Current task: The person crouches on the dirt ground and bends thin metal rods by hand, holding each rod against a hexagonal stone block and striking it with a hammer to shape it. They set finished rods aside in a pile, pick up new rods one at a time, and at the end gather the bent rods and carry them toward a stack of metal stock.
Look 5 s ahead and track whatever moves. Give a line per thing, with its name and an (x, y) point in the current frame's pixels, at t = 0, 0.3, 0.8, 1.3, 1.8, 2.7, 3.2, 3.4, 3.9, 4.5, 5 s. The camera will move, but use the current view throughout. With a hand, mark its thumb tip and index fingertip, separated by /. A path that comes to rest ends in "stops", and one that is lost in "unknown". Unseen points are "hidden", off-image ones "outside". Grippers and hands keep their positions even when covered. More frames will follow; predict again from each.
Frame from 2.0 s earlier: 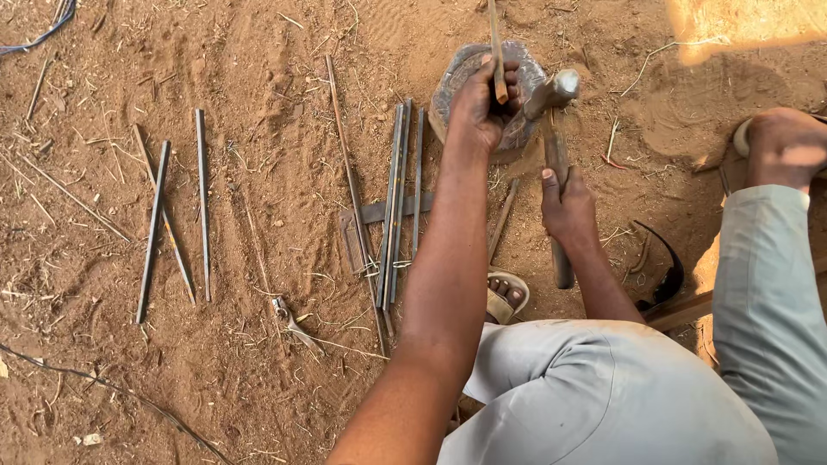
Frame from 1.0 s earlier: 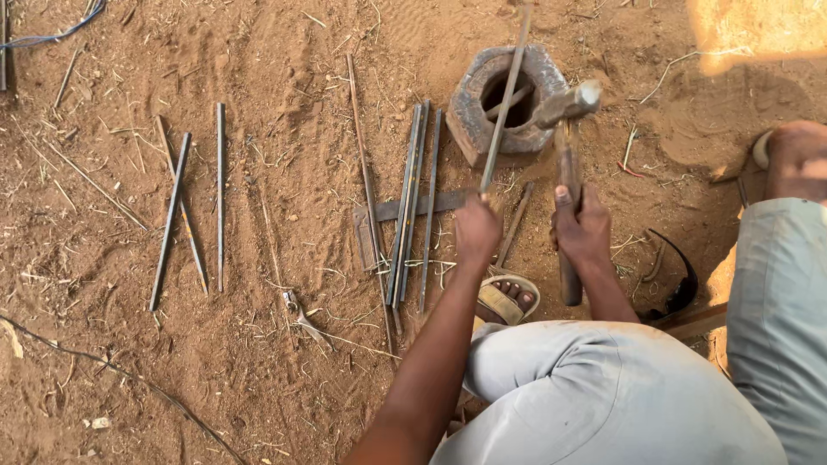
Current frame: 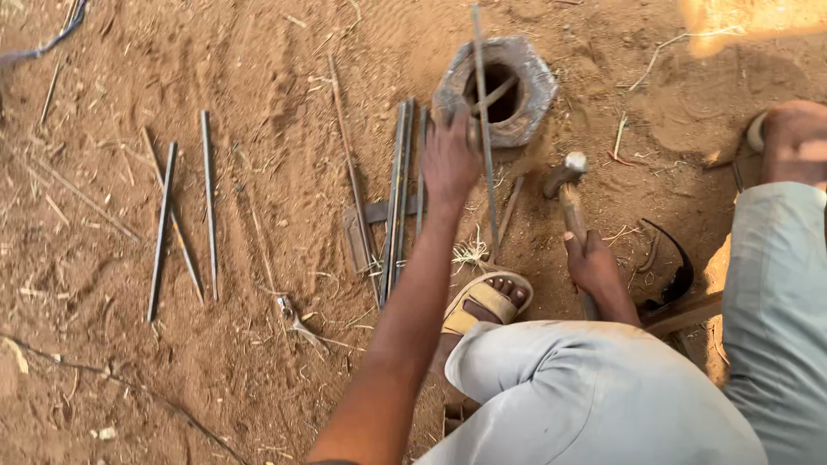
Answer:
hammer with wooden handle: (574, 220) (577, 226) (580, 228) (574, 217) (576, 221) (576, 201) (683, 43) (532, 70) (631, 6) (590, 109) (669, 30)
thin square metal rod: (486, 129) (476, 128) (474, 140) (476, 65) (480, 24) (487, 118) (490, 113) (495, 120) (495, 119) (496, 128) (495, 127)
left hand: (471, 128)/(462, 102) (440, 90)/(453, 63) (411, 95)/(411, 82) (471, 96)/(497, 103) (465, 24)/(490, 43) (478, 203)/(484, 220) (477, 207)/(485, 235) (477, 203)/(490, 230) (479, 211)/(486, 231) (477, 216)/(487, 232) (478, 214)/(480, 232)
right hand: (565, 234)/(578, 246) (570, 235)/(577, 244) (576, 235)/(577, 247) (571, 229)/(570, 242) (571, 230)/(573, 244) (574, 217)/(567, 233) (674, 36)/outside (527, 58)/(540, 59) outside (591, 110)/(581, 127) outside

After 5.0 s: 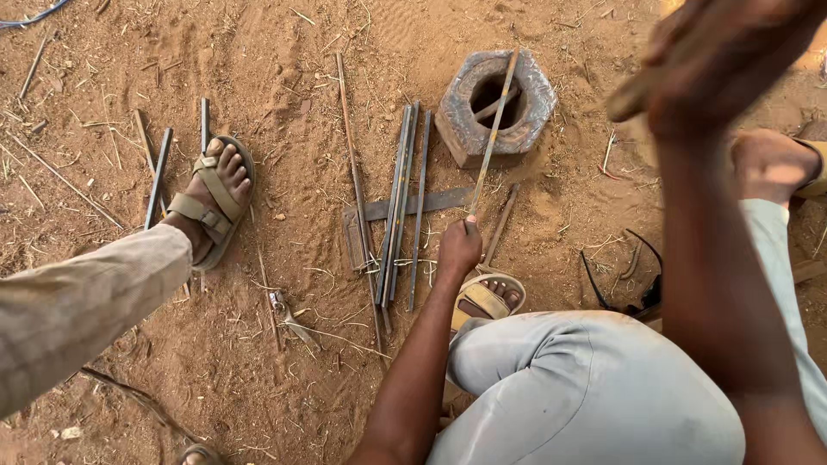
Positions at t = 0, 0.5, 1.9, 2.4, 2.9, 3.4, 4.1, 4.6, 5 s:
hammer with wooden handle: (672, 65) (612, 91) (555, 224) (556, 225) (557, 226) (556, 225) (582, 177) (520, 92) (552, 221)
thin square metal rod: (492, 137) (494, 132) (513, 120) (513, 91) (512, 88) (518, 91) (482, 133) (474, 137) (423, 164)
left hand: (472, 217)/(471, 235) (471, 209)/(476, 230) (502, 114)/(523, 133) (501, 90)/(524, 107) (486, 83)/(519, 108) (495, 82)/(526, 110) (465, 220)/(471, 236) (459, 210)/(467, 234) (428, 235)/(423, 252)
right hand: (705, 33)/(698, 15) (622, 72)/(599, 104) (552, 226)/(548, 245) (551, 228)/(549, 247) (551, 230)/(548, 247) (553, 230)/(549, 247) (571, 198)/(562, 199) (517, 97)/(521, 111) (546, 232)/(545, 241)

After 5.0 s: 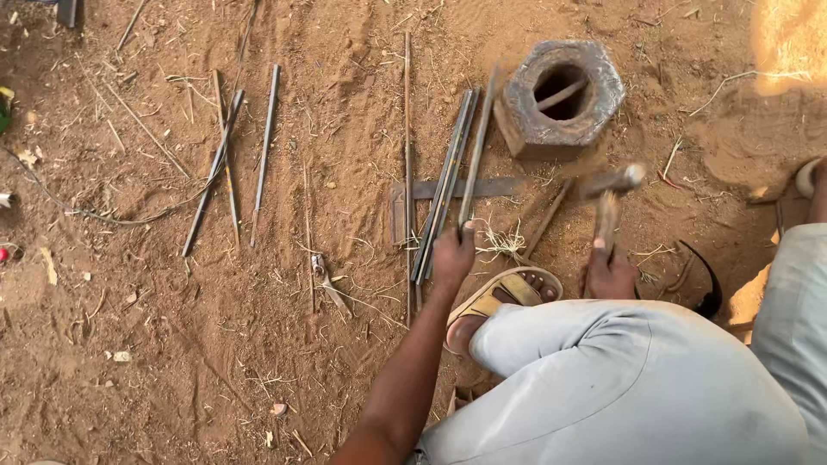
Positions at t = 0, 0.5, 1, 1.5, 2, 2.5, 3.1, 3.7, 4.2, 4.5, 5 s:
hammer with wooden handle: (606, 225) (616, 222) (614, 232) (610, 238) (611, 246) (607, 245) (604, 247) (598, 246) (684, 166) (567, 152) (672, 152)
thin square metal rod: (478, 149) (458, 182) stops
thin square metal rod: (265, 155) (265, 155) (265, 155) (262, 133) (263, 150) (269, 143) (270, 148) (418, 197) (505, 187) (504, 189) (511, 196)
left hand: (471, 223)/(463, 241) (400, 207)/(397, 218) (262, 191)/(259, 190) (259, 197)/(237, 179) (263, 192)/(255, 191) (263, 204)/(258, 198) (270, 204)/(250, 196) (397, 275)/(401, 262) (466, 258)/(469, 271) (468, 258)/(471, 278) (472, 271)/(476, 275)
right hand: (598, 235)/(595, 245) (609, 235)/(605, 254) (603, 246)/(610, 260) (599, 245)/(604, 259) (600, 253)/(604, 264) (598, 251)/(601, 263) (593, 250)/(597, 264) (588, 254)/(587, 271) (656, 202)/(654, 204) (568, 160)/(572, 162) (672, 144)/(665, 144)

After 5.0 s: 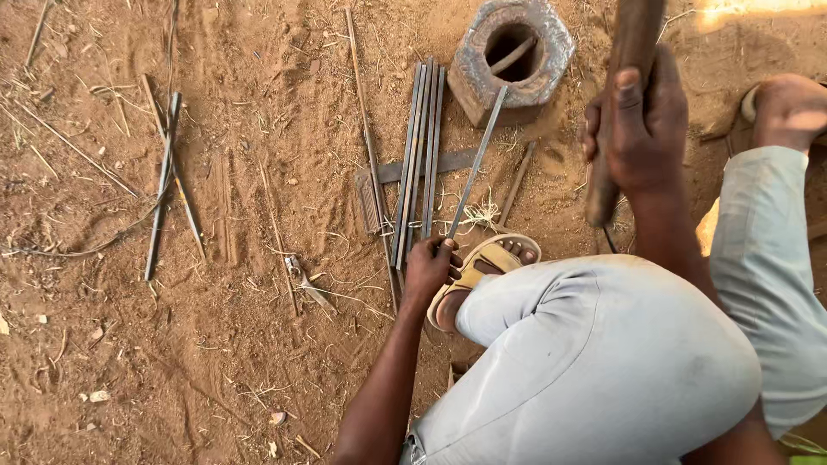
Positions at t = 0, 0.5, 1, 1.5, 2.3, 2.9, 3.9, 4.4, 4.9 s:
hammer with wooden handle: (625, 90) (569, 123) (569, 191) (566, 199) (572, 184) (555, 64) (579, 172) (570, 196) (570, 194)
thin square metal rod: (477, 161) (481, 163) (518, 29) (526, 14) (504, 65) (493, 92) (501, 70) (514, 17) (518, 16)
left hand: (450, 243)/(454, 247) (455, 239)/(460, 243) (518, 44)/(539, 50) (525, 7)/(542, 19) (486, 149)/(484, 170) (477, 183)/(481, 198) (496, 82)/(509, 94) (513, 15)/(533, 19) (507, 3)/(520, 33)
right hand: (624, 81)/(617, 84) (568, 140)/(553, 149) (804, 59)/(777, 74) (771, 69)/(750, 91) (565, 204)/(559, 219) (549, 56)/(543, 75) (573, 189)/(571, 201) (565, 203)/(568, 217) (564, 202)/(565, 213)

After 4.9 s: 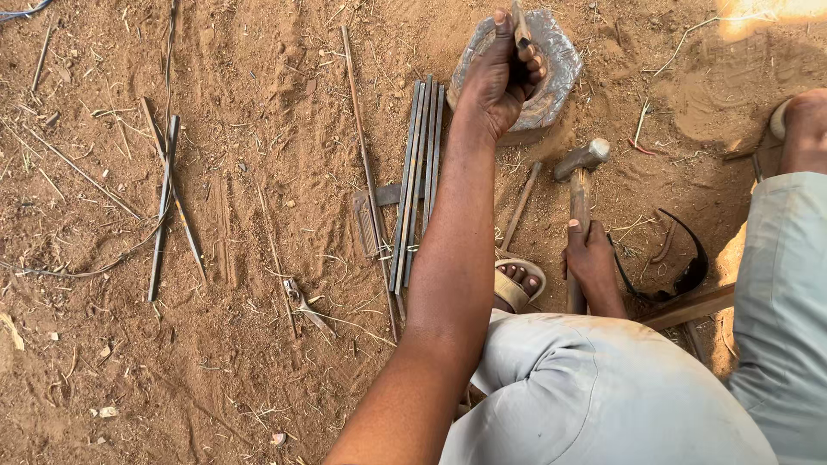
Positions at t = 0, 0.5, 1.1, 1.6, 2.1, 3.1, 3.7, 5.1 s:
hammer with wooden handle: (579, 213) (585, 214) (600, 213) (558, 99) (564, 110) (587, 223) (586, 227) (691, 131)
thin square metal rod: (521, 28) (513, 84) (504, 82) (516, 118) (517, 129) (525, 106) (522, 110) (517, 135)
left hand: (505, 18)/(521, 49) (518, 144)/(519, 168) (501, 162)/(505, 163) (494, 204)/(492, 207) (502, 199)/(505, 208) (537, 105)/(517, 74) (447, 103)/(431, 94) (478, 208)/(476, 211)
right hand: (572, 222)/(573, 233) (580, 222)/(582, 231) (599, 227)/(591, 235) (553, 105)/(555, 102) (556, 122)/(564, 126) (583, 226)/(589, 230) (587, 232)/(579, 238) (727, 73)/(693, 69)

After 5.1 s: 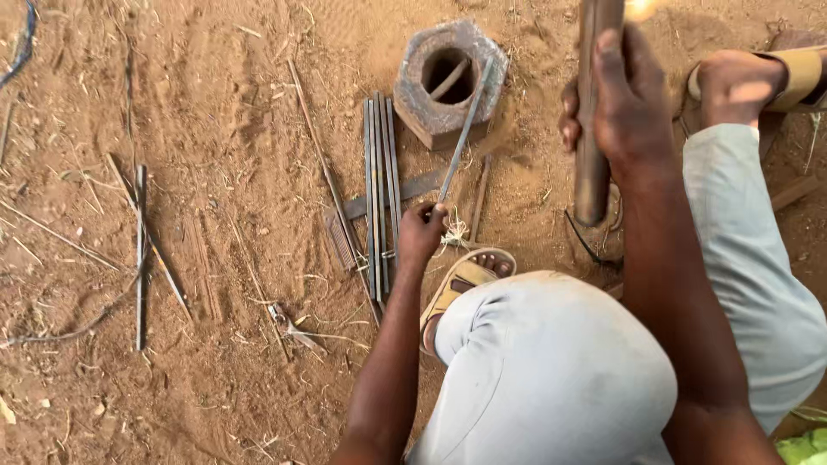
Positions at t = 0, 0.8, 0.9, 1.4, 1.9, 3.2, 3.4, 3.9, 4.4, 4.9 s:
hammer with wooden handle: (597, 97) (590, 104) (593, 87) (551, 147) (551, 140) (611, 100) (554, 95) (543, 202) (539, 195) (538, 196)
thin square metal rod: (465, 132) (458, 129) (457, 127) (453, 129) (441, 121) (452, 116) (451, 115) (450, 125) (445, 127) (439, 125)
left hand: (442, 205)/(442, 209) (426, 198)/(429, 213) (421, 196)/(425, 214) (422, 201)/(423, 215) (410, 197)/(416, 214) (401, 178)/(398, 190) (401, 177)/(401, 184) (420, 200)/(412, 195) (414, 201)/(407, 197) (428, 209)/(438, 217)
right hand: (610, 41)/(588, 44) (606, 52)/(575, 64) (602, 30)/(579, 34) (562, 132)/(544, 162) (552, 163)/(548, 160) (615, 73)/(612, 73) (548, 67)/(552, 59) (547, 208)/(539, 221) (538, 209)/(533, 224) (534, 213)/(532, 226)

